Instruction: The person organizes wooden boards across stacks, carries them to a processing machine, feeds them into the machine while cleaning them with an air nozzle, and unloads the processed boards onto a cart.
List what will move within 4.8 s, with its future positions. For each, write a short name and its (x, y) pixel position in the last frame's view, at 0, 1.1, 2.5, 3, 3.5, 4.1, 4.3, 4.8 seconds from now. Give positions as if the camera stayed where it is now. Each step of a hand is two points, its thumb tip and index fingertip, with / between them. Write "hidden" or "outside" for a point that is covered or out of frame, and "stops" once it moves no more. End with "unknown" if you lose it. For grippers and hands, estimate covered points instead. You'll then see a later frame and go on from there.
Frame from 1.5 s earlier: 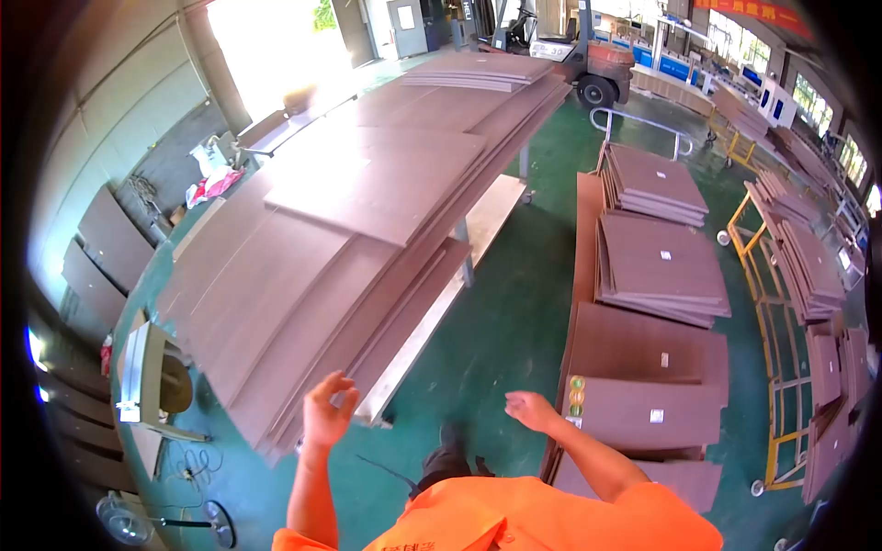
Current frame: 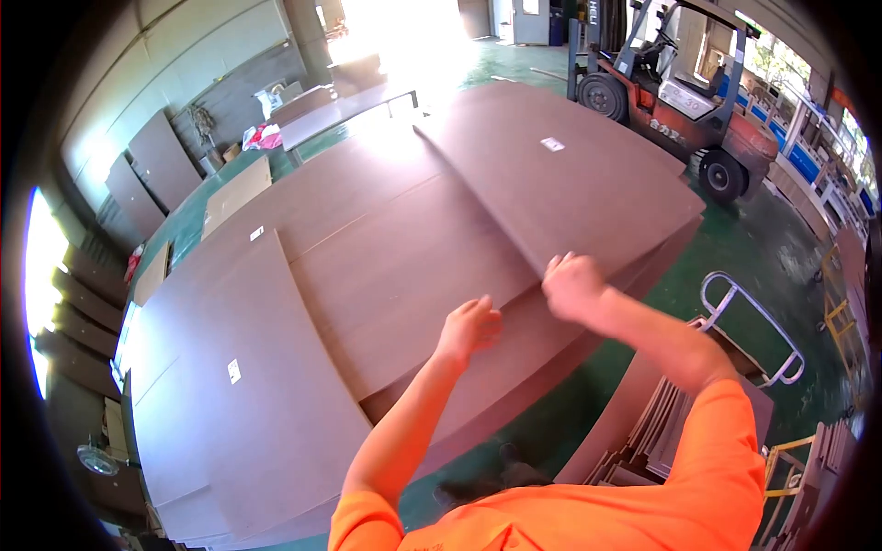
brown wooden board with white label: (551, 172) (245, 466) (271, 328) (271, 328) hidden hidden hidden hidden
brown wooden board with groove and label: hidden (512, 187) (608, 149) (679, 243) (739, 352) hidden hidden (775, 518)
left hand: (487, 298)/(491, 304) (238, 506)/(246, 518) (423, 304)/(399, 280) (486, 181)/(474, 165) (556, 226)/(548, 240) (726, 216)/(717, 227) (776, 293)/(771, 296) (792, 288)/(795, 296)
right hand: (566, 292)/(568, 280) (393, 384)/(409, 373) (653, 221)/(655, 222) (727, 422)/(730, 413) (720, 495)/(722, 484) unknown

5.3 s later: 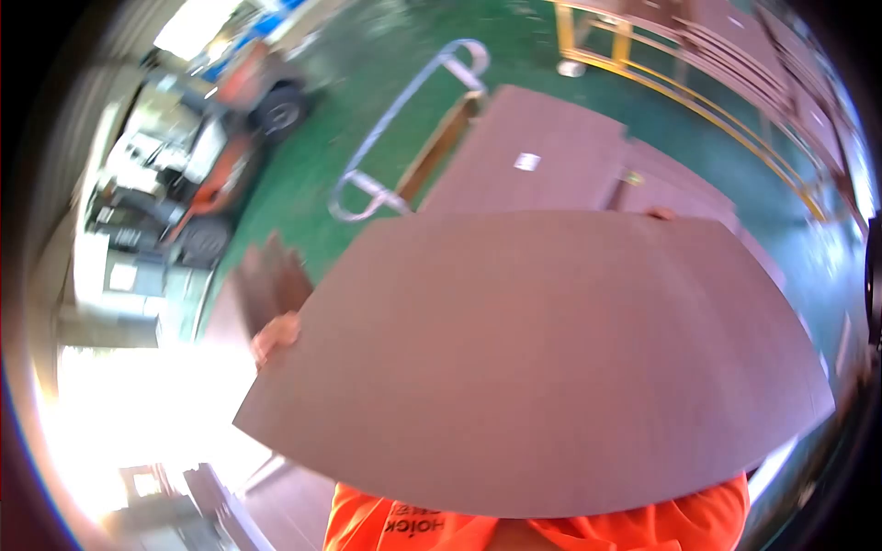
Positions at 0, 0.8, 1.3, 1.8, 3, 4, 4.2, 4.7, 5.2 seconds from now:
brown wooden board with groove and label: (537, 351) (549, 274) (529, 274) (576, 311) (661, 294) outside stops
brown wooden board with white label: (237, 383) (237, 383) (237, 383) (237, 383) (237, 383) (237, 383) (237, 383) (211, 484) (221, 501)
left hand: (231, 370)/(231, 323) (299, 366)/(314, 334) (344, 314)/(355, 316) (430, 270)/(433, 275) (581, 387)/(578, 392) (471, 442)/(459, 431) (369, 469)/(360, 460) (333, 491)/(330, 484) (321, 492)/(323, 485)
right hand: (679, 302)/(668, 288) (685, 278)/(679, 267) (638, 291)/(635, 292) (644, 369)/(640, 368) (700, 371)/(711, 358) (591, 356)/(591, 355) (491, 343)/(491, 343) (269, 409)/(276, 405) (324, 440)/(328, 428)

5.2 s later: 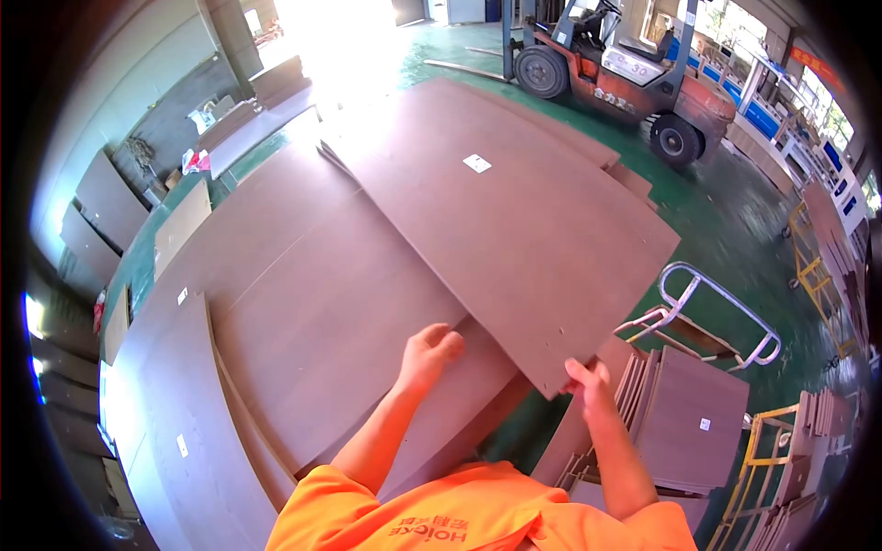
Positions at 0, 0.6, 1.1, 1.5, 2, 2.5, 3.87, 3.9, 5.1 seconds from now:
brown wooden board with white label: (503, 214) (533, 287) (449, 370) (337, 447) (237, 473) (188, 461) (178, 449) stops
brown wooden board with white label: (558, 131) (558, 131) (558, 131) (558, 131) (558, 131) (558, 131) (495, 280) (516, 284) outside
left hand: (454, 334)/(452, 326) (432, 308)/(441, 307) (349, 456)/(348, 446) (261, 533)/(261, 524) (216, 503)/(198, 492) (246, 481)/(233, 483) (367, 289)/(360, 298) (370, 291)/(361, 300) (628, 526)/(624, 520)
right hand: (572, 361)/(570, 353) (673, 434)/(663, 421) (677, 452)/(659, 435) (540, 455)/(523, 441) outside (536, 262)/(538, 244) (633, 345)/(630, 339) (636, 355)/(635, 350) outside

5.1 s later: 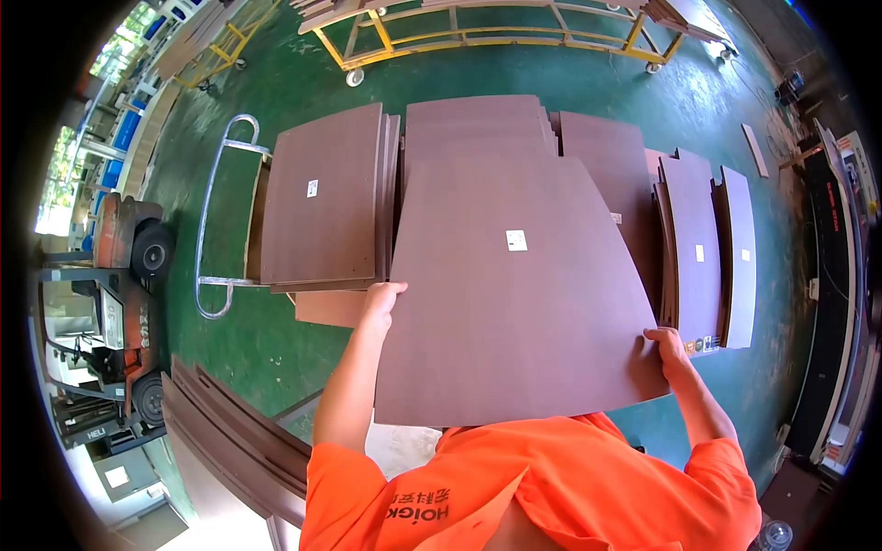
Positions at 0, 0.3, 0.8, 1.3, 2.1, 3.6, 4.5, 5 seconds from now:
brown wooden board with white label: (513, 282) (510, 252) (457, 211) stops
brown wooden board with white label: (220, 498) (220, 498) (220, 498) (225, 531) (249, 526) (406, 275) (490, 222) (475, 112)
left hand: (402, 284)/(402, 286) (404, 340)/(405, 335) (363, 377)/(345, 368) (258, 509)/(247, 521) (310, 544)/(307, 547) (289, 332)/(299, 332) (312, 257)/(315, 230) (258, 157)/(287, 147)
right hand: (649, 330)/(644, 334) (637, 292)/(634, 299) (562, 310)/(573, 301) (355, 324)/(352, 316) (205, 456)/(189, 445) (601, 295)/(584, 295) (692, 228)/(681, 206) (682, 132)/(674, 117)

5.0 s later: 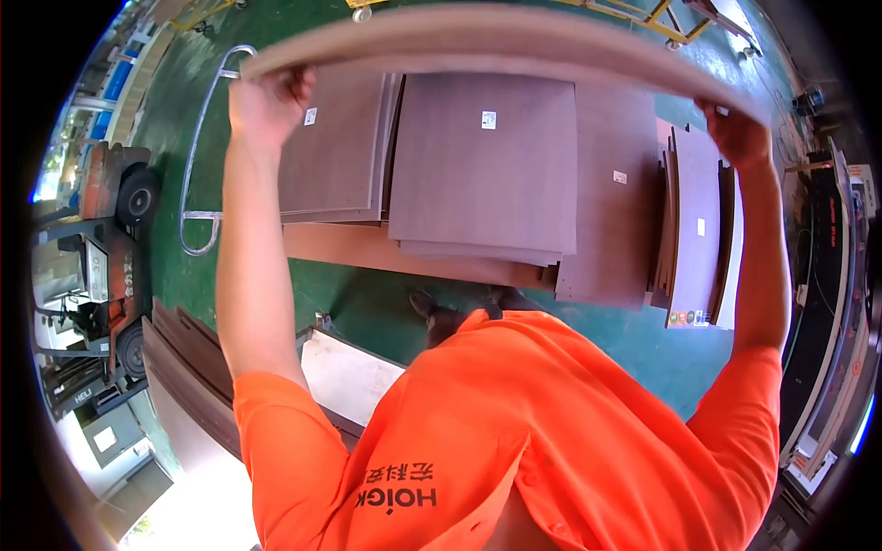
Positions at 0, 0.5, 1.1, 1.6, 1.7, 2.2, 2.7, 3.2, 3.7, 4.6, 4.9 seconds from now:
brown wooden board with white label: (503, 41) (422, 146) stops
brown wooden board with white label: (205, 460) (205, 460) (216, 477) (227, 478) (228, 473) (252, 443) (269, 413) (277, 377) (166, 284) (765, 204) (753, 245)
left hand: (263, 61)/(297, 52) (358, 265)/(348, 251) (246, 459)/(235, 472) (258, 453)/(252, 457) (261, 451)/(255, 453) (292, 522)/(290, 535) (294, 517)/(303, 523) (282, 496)/(292, 491) (162, 428)/(179, 412) (376, 321)/(373, 214) (359, 298)/(364, 199)
right hand: (713, 99)/(705, 85) (605, 232)/(601, 219) (266, 332)/(259, 321) (236, 421)/(231, 410) (237, 425)/(236, 413) (233, 332)/(242, 322) (275, 321)/(276, 307) (373, 227)/(369, 221) (658, 204)/(626, 166) (788, 384)/(779, 353) (776, 407)/(771, 382)

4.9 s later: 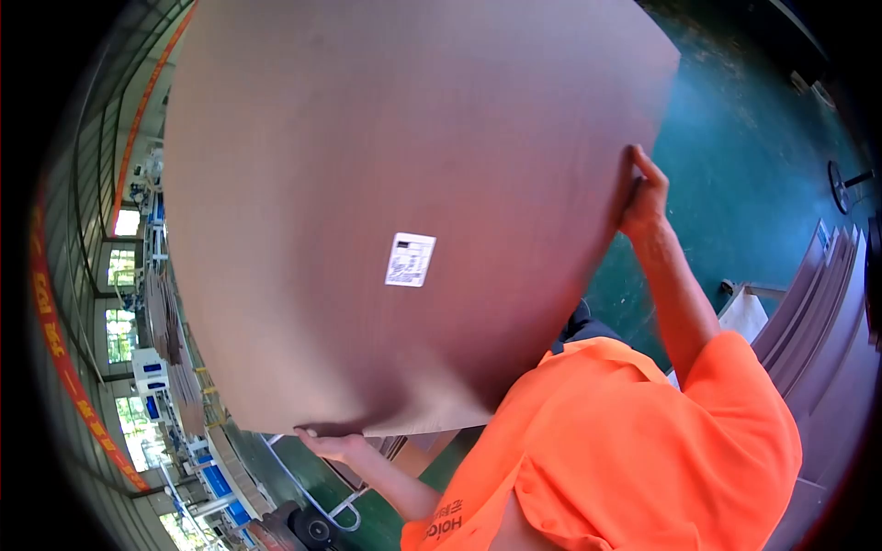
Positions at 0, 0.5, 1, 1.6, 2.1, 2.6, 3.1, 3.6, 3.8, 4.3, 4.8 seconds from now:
brown wooden board with white label: (407, 207) (605, 9) outside outside outside outside outside outside (297, 12) (263, 45) (254, 57)
left hand: (296, 431)/(294, 412) (417, 109)/(419, 110) outside/(578, 0) outside outside outside outside (324, 12)/(327, 16) (307, 22)/(309, 27) (272, 52)/(275, 55) (283, 50)/(282, 56)
right hand: (638, 145)/(608, 147) (746, 76)/(730, 68) (780, 54)/(768, 51) unknown

